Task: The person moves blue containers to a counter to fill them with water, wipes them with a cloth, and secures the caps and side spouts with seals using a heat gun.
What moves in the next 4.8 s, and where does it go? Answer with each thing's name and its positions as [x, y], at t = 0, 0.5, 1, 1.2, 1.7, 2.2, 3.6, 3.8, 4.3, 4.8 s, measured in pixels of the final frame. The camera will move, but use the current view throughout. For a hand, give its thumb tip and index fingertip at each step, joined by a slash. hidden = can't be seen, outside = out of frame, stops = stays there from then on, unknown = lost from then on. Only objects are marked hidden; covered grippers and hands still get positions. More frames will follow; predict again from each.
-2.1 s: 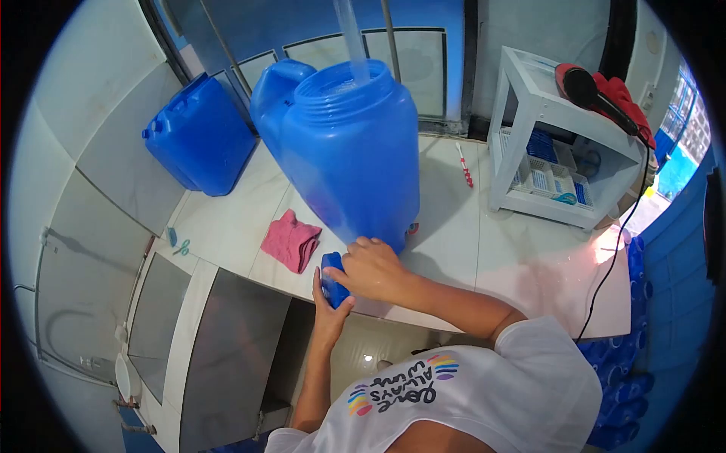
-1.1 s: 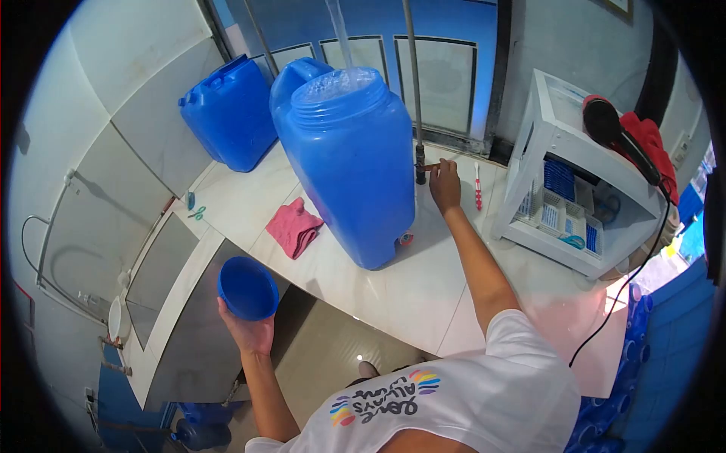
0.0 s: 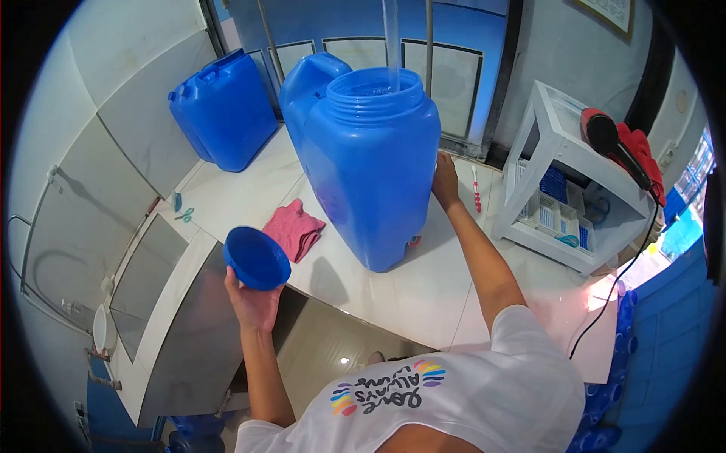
large blue screw cap: [256, 258] [270, 156] [285, 125] [290, 119] [290, 109] [288, 106] [387, 91] [370, 89] [395, 83] [391, 93]
left hand: [228, 266]/[252, 246] [249, 162]/[269, 145] [270, 128]/[266, 108] [276, 120]/[270, 100] [266, 109]/[273, 92] [261, 106]/[279, 92] [374, 74]/[387, 69] [316, 67]/[304, 57] [401, 78]/[367, 54] [398, 109]/[389, 78]
right hand: [433, 161]/[436, 154] [430, 160]/[428, 149] [446, 184]/[451, 166] [447, 196]/[455, 174] [442, 172]/[451, 159] [437, 165]/[442, 154] [403, 69]/[389, 70] [406, 60]/[404, 63] [387, 61]/[366, 62] [382, 62]/[377, 65]

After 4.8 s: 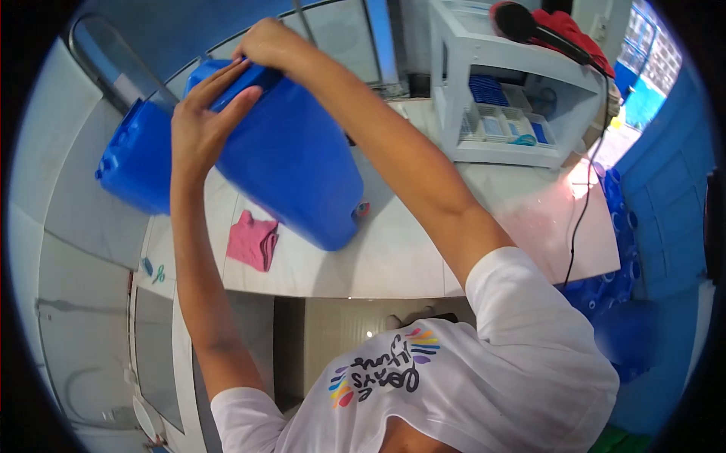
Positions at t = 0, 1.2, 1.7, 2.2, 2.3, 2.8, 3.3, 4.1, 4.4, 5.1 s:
large blue screw cap: [255, 77] [236, 81] stops
large printed seal band: hidden [481, 89] [353, 107] [233, 99] [235, 97] [249, 99] [241, 103] [245, 100] stops
red and black heat gun: [520, 25] [520, 25] [520, 25] [520, 25] [520, 25] [520, 25] [520, 25] [515, 23] outside [480, 104]
left hand: [258, 90]/[243, 65] [488, 106]/[480, 92] [342, 66]/[328, 38] [171, 87]/[178, 79] [184, 84]/[185, 80] [191, 91]/[197, 67] [163, 92]/[179, 88] [216, 31]/[238, 32] [261, 40]/[266, 38] [267, 51]/[270, 40]
right hand: [241, 52]/[242, 56] [482, 126]/[488, 107] [397, 89]/[389, 61] [275, 25]/[255, 21] [279, 27]/[260, 28] [268, 39]/[243, 45] [272, 27]/[274, 26] [534, 36]/[534, 28] [560, 28]/[558, 26] [485, 192]/[463, 158]

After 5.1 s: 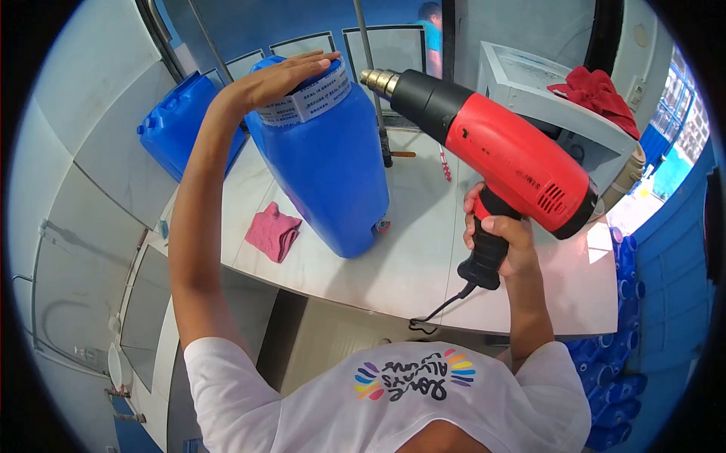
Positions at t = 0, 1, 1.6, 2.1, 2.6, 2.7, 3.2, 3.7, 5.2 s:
red and black heat gun: [499, 147] [430, 217] [211, 33] outside outside [470, 1] [147, 80] [282, 291] [500, 139]
left hand: [332, 66]/[334, 55] [257, 31]/[283, 18] [196, 129]/[222, 113] [231, 114]/[256, 96] [224, 107]/[260, 91] [224, 110]/[255, 95] [177, 162]/[204, 133] [160, 177]/[191, 146] [288, 54]/[268, 49]
right hand: [490, 223]/[478, 192] [414, 293]/[407, 266] [280, 75]/[321, 65] outside [525, 41]/[503, 47] [538, 62]/[509, 64] [203, 154]/[256, 128] [278, 334]/[282, 314] [503, 205]/[485, 189]

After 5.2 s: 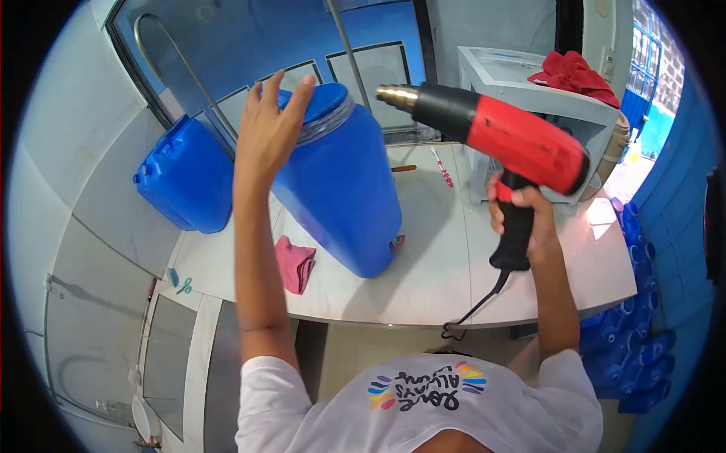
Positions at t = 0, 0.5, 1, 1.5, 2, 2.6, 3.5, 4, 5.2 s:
blue water container: [338, 187] [338, 187] [338, 187] [338, 187] [338, 187] [338, 187] [342, 176] [358, 246] [428, 412]
red and black heat gun: [505, 136] [467, 95] [465, 51] [526, 49] [516, 64] stops
left hand: [302, 80]/[274, 78] [356, 90]/[325, 84] [237, 80]/[241, 85] [239, 88]/[263, 92] [274, 103]/[260, 113] [272, 118]/[282, 104] [286, 108]/[286, 90] [290, 160]/[284, 130] [427, 428]/[424, 424]
right hand: [519, 194]/[499, 183] [502, 126]/[479, 128] [506, 79]/[477, 84] [544, 67]/[546, 63] [374, 33]/[356, 43] [318, 89]/[296, 94] [400, 214]/[381, 216] [443, 292]/[424, 284] [495, 430]/[492, 428]

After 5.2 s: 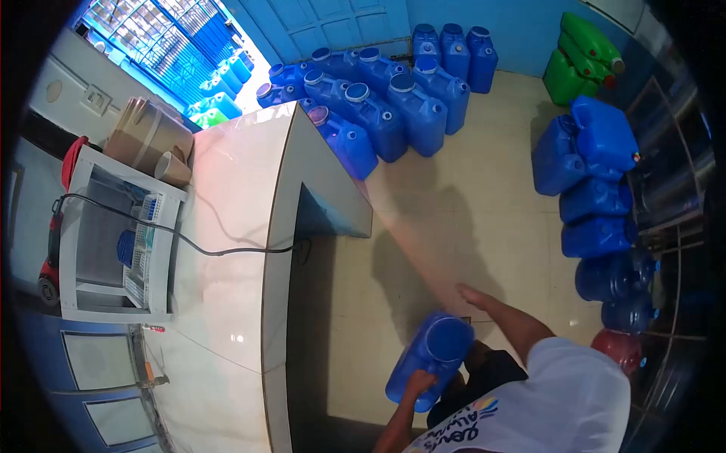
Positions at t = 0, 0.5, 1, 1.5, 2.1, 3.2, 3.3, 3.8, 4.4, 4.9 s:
blue water container: [429, 360] [393, 341] [401, 208] [399, 167] stops
blue water container: [597, 237] [597, 237] [597, 237] [597, 237] [597, 237] [510, 307] [480, 360] hidden hidden hidden
dark blue screw cap: hidden hidden hidden hidden [642, 211] [642, 211] [642, 211] [642, 211] [199, 449] [169, 371]
left hand: [438, 379]/[434, 379] [409, 339]/[407, 344] [409, 198]/[411, 203] [431, 162]/[426, 160] [577, 215]/[578, 215] [568, 335]/[572, 323] [552, 406]/[543, 389] unknown
right hand: [461, 290]/[461, 287] [535, 263]/[535, 266] [525, 223]/[524, 227] [537, 259]/[535, 265] [610, 238]/[609, 235] [557, 333]/[546, 327] [536, 397]/[528, 390] outside [192, 445]/[169, 418] [157, 355]/[165, 356]

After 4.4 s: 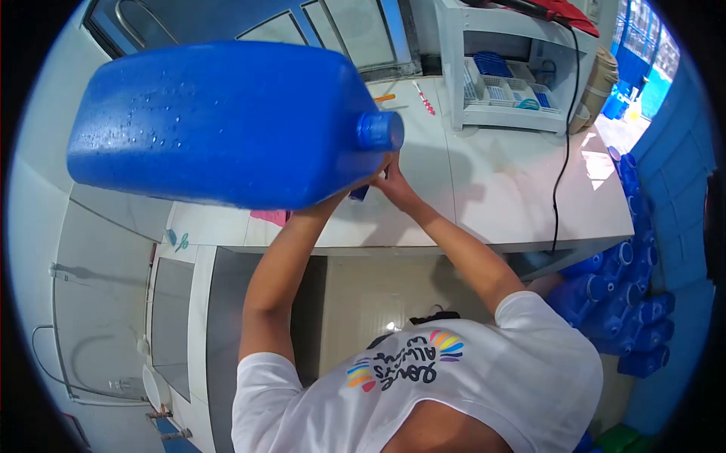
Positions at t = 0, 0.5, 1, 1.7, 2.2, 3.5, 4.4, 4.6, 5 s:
blue water container: [227, 125] [249, 90] [318, 97] [317, 103] [287, 106] [357, 137] [376, 125] stops
dark blue screw cap: [363, 187] [436, 147] [483, 184] [483, 184] [483, 184] [483, 184] [483, 184] [483, 184] [495, 181]
left hand: [384, 144]/[374, 142] [377, 98]/[370, 97] [214, 32]/[219, 39] [232, 42]/[259, 33] [174, 161]/[186, 139] [415, 197]/[348, 200] [493, 201]/[504, 176] [506, 190]/[515, 167] [526, 162]/[525, 148]
right hand: [364, 178]/[380, 144] [450, 133]/[439, 134] [471, 145]/[471, 132] [405, 102]/[397, 104] [400, 82]/[388, 90] [350, 88]/[345, 95] [523, 95]/[519, 91] [521, 95]/[520, 89] [523, 75]/[520, 63]

